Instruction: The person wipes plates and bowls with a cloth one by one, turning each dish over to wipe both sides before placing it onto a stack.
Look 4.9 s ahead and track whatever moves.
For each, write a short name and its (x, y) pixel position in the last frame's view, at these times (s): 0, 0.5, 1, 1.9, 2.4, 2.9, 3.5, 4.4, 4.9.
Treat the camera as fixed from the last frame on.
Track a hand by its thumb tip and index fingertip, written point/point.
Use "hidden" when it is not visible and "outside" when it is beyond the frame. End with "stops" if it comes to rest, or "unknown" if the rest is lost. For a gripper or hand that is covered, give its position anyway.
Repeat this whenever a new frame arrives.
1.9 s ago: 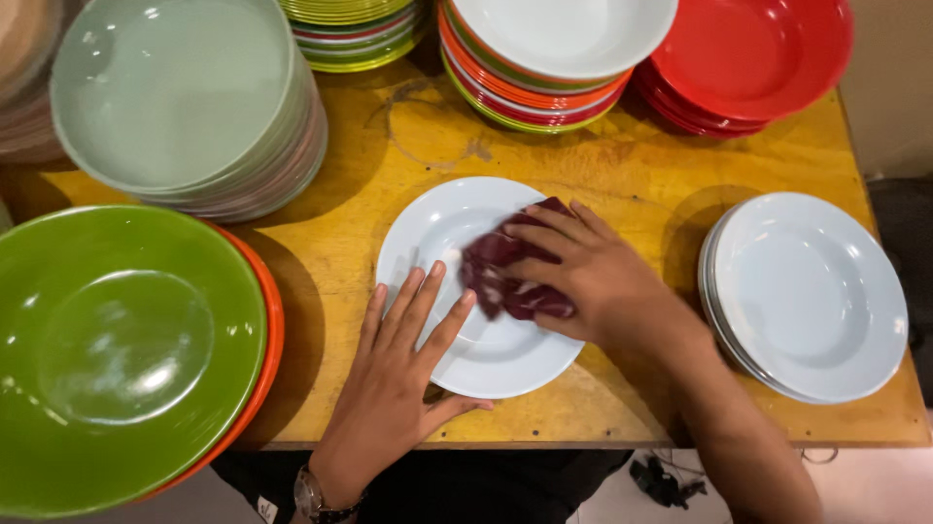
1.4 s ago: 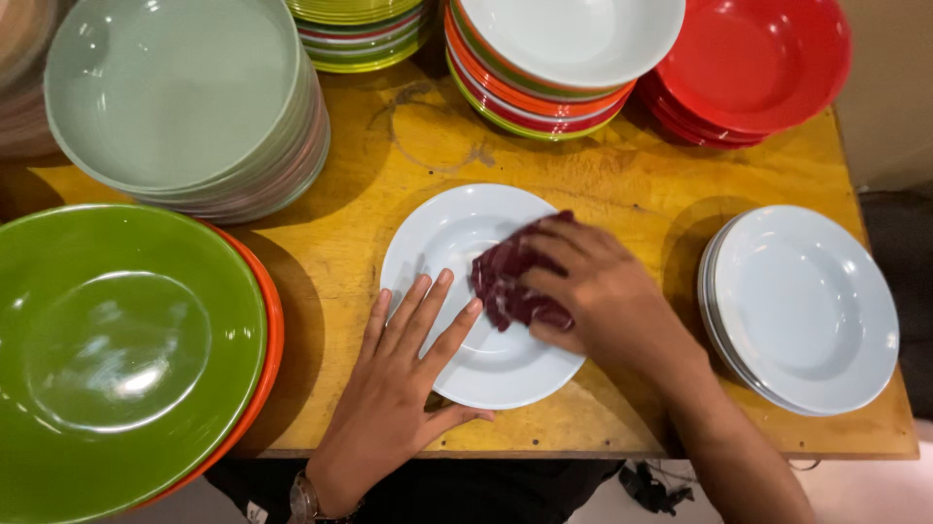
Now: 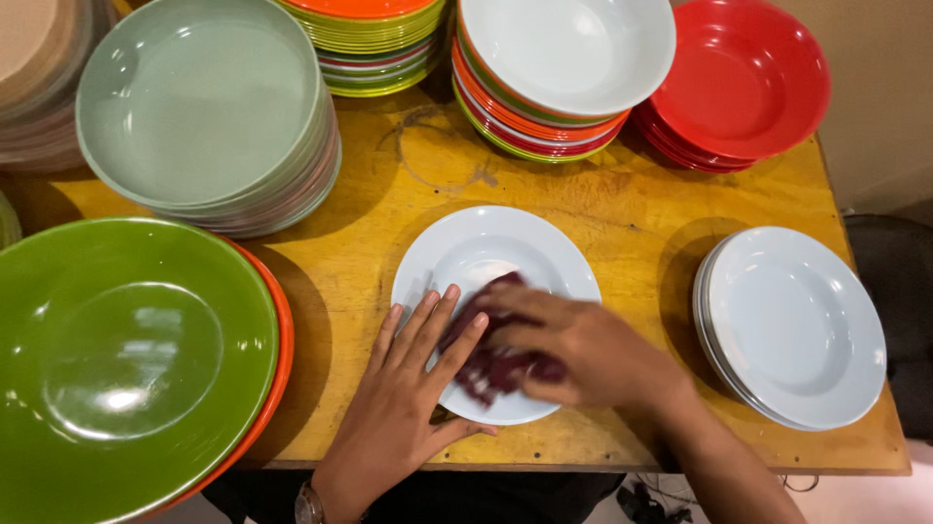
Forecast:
maroon checked cloth: (496, 342) (473, 332) (480, 341) (475, 337) (499, 289) (519, 289) (522, 364) (795, 425) (817, 395)
white deep plate: (496, 314) (497, 313) (501, 317) (501, 320) (498, 320) (499, 314) (506, 307) (793, 348) (828, 335)
left hand: (498, 436)/(482, 314) (499, 433)/(481, 313) (497, 435)/(487, 316) (498, 438)/(486, 321) (501, 438)/(487, 322) (500, 435)/(490, 320) (470, 407)/(496, 331) (687, 403)/(795, 374) (745, 431)/(757, 334)
right hand: (527, 379)/(497, 344) (491, 375)/(457, 340) (490, 386)/(456, 347) (483, 390)/(463, 348) (521, 342)/(493, 294) (532, 341)/(506, 297) (548, 403)/(522, 375) (766, 435)/(774, 426) (783, 421)/(802, 388)

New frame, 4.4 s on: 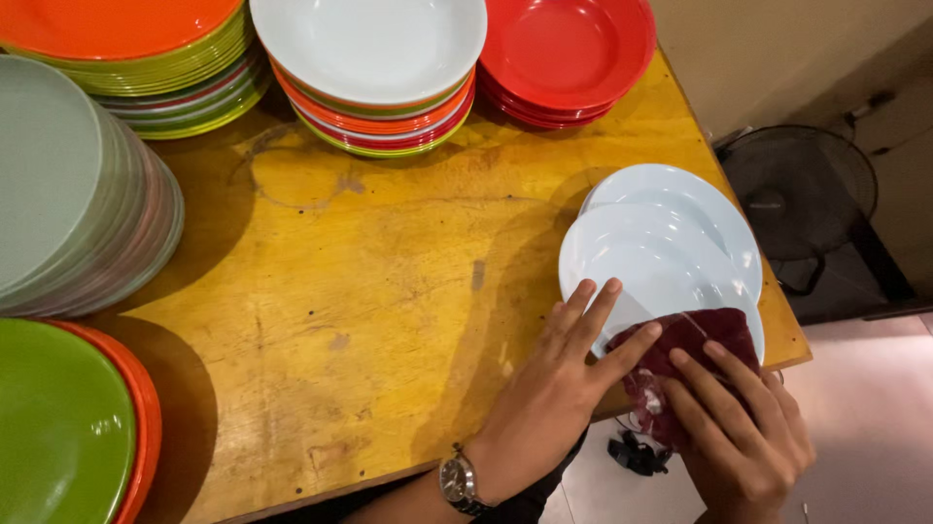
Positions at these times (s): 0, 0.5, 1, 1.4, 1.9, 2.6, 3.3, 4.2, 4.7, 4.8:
maroon checked cloth: (682, 371) (696, 337) (426, 400) (379, 392) (370, 375) (414, 324) (417, 338) (398, 417) (409, 388) (427, 337)
white deep plate: (659, 298) (691, 277) (679, 284) stops
green deep plate: (22, 444) (22, 444) (22, 444) (22, 444) (3, 474) (206, 413) (405, 348) (404, 346) stops
left hand: (582, 374)/(661, 324) (645, 387)/(632, 291) (412, 410)/(384, 346) (175, 513)/(51, 476) outside/(90, 503) outside/(230, 520) (396, 480)/(404, 453) (393, 465)/(375, 358) stops
right hand: (660, 387)/(663, 377) (673, 369)/(682, 334) (454, 437)/(403, 428) (382, 414)/(350, 405) (377, 412)/(343, 363) (391, 358)/(399, 310) (448, 355)/(381, 302) (405, 426)/(369, 365) (414, 455)/(392, 424) (415, 386)/(407, 357)

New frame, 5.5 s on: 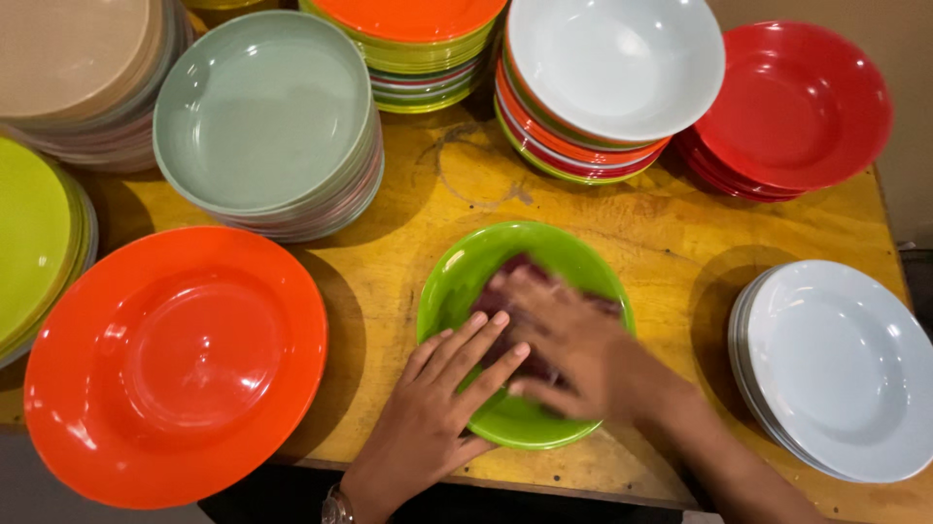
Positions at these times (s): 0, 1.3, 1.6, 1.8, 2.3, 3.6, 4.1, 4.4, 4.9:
maroon checked cloth: (532, 320) (587, 307) (527, 358) (555, 279) (501, 310) (538, 377) (561, 341) (531, 369) (550, 347)
left hand: (507, 445)/(525, 345) (505, 447)/(535, 354) (504, 445)/(532, 355) (515, 446)/(540, 359) (516, 446)/(534, 352) (521, 455)/(533, 353) stops
right hand: (512, 383)/(500, 311) (565, 351)/(565, 306) (526, 413)/(497, 349) (542, 322)/(532, 283) (514, 376)/(478, 315) (553, 451)/(519, 411) (541, 386)/(545, 361) (533, 425)/(495, 376) (542, 397)/(523, 345)

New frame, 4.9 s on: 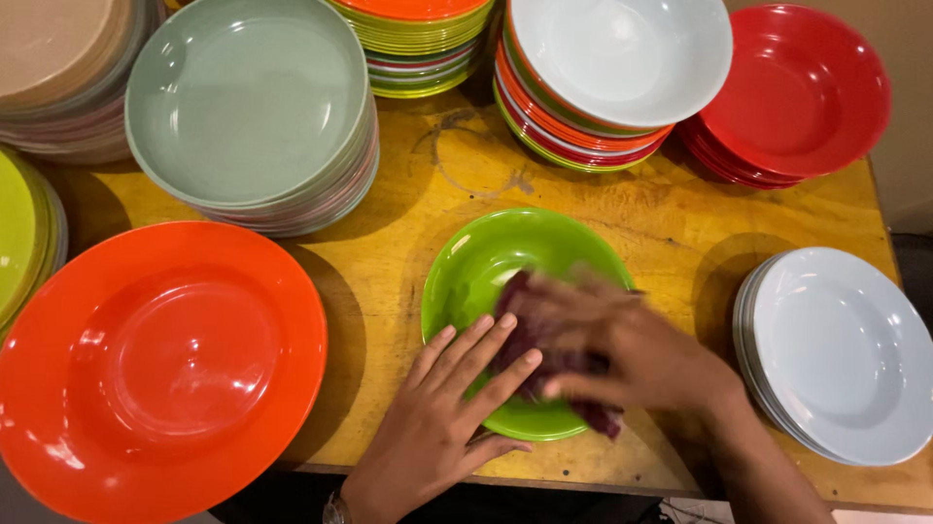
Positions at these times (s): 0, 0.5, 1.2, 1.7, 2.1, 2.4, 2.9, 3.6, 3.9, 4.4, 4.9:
maroon checked cloth: (554, 346) (574, 282) (541, 339) (581, 293) (559, 394) (628, 365) (636, 370) (570, 386) (623, 353) (579, 353) (583, 376)
green deep plate: (531, 323) (534, 323) (526, 321) (530, 317) (531, 328) (520, 320) (537, 342) (495, 273) (528, 299) (510, 340) (507, 334)
left hand: (532, 455)/(538, 353) (532, 450)/(541, 356) (524, 448)/(538, 355) (524, 446)/(537, 353) (487, 428)/(525, 347) (484, 419)/(519, 382) (454, 435)/(471, 428) (386, 379)/(417, 339) (435, 427)/(396, 343) (459, 382)/(452, 300) (474, 394)/(463, 325)
right hand: (547, 398)/(526, 345) (584, 328)/(554, 287) (533, 387)/(523, 364) (549, 336)/(552, 288) (577, 463)/(510, 396) (659, 415)/(619, 372) (662, 362)/(654, 326) (530, 410)/(531, 437) (585, 378)/(600, 387) (587, 388)/(596, 380) (595, 442)/(595, 402)

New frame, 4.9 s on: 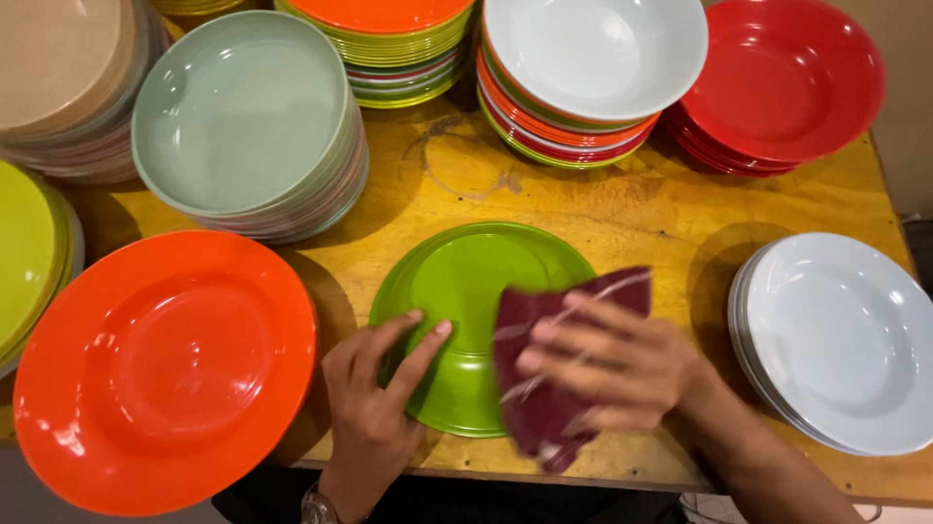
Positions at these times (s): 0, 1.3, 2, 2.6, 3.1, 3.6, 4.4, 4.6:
maroon checked cloth: (561, 364) (588, 344) (617, 319) (614, 336) (544, 368) (621, 298) (537, 354) (562, 360)
left hand: (459, 387)/(441, 320) (440, 378)/(436, 311) (446, 379)/(450, 310) (450, 375)/(445, 301) (452, 401)/(466, 338) (451, 399)/(461, 334) (424, 397)/(460, 319) (466, 394)/(443, 315)
right hand: (574, 427)/(574, 389) (550, 370)/(587, 364) (587, 316)/(619, 340) (570, 346)/(590, 356) (524, 434)/(552, 420) (598, 317)/(616, 317) (516, 388)/(505, 376) (542, 440)/(563, 421)

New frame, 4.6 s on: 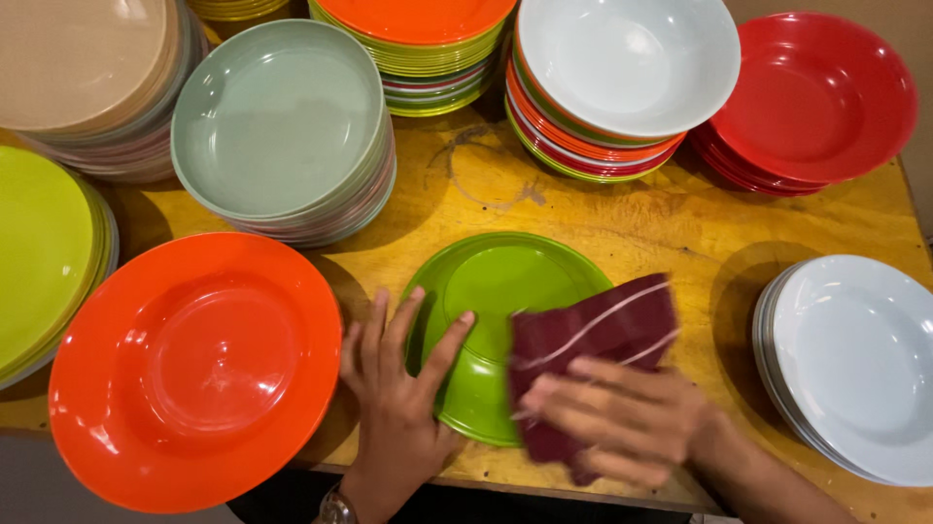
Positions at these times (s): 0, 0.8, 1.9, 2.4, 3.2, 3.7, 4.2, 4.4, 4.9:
maroon checked cloth: (586, 367) (622, 299) (635, 314) (565, 373) (574, 344) (668, 245) (657, 277) (600, 288) (555, 298)
green deep plate: (509, 336) (508, 322) (520, 319) (508, 327) (504, 337) (546, 375) (560, 341) (558, 343) (532, 343)
left hand: (488, 397)/(470, 317) (467, 396)/(488, 331) (470, 395)/(478, 319) (479, 396)/(480, 326) (482, 398)/(481, 322) (478, 398)/(477, 337) (481, 341)/(482, 325) (483, 344)/(467, 294) (460, 364)/(485, 318)
right hand: (564, 446)/(586, 428) (606, 346)/(621, 339) (591, 375)/(609, 364) (536, 443)/(529, 431) (555, 431)/(547, 378) (662, 257)/(659, 246) (628, 304)/(672, 305) (604, 318)/(609, 310) (578, 358)/(538, 316)

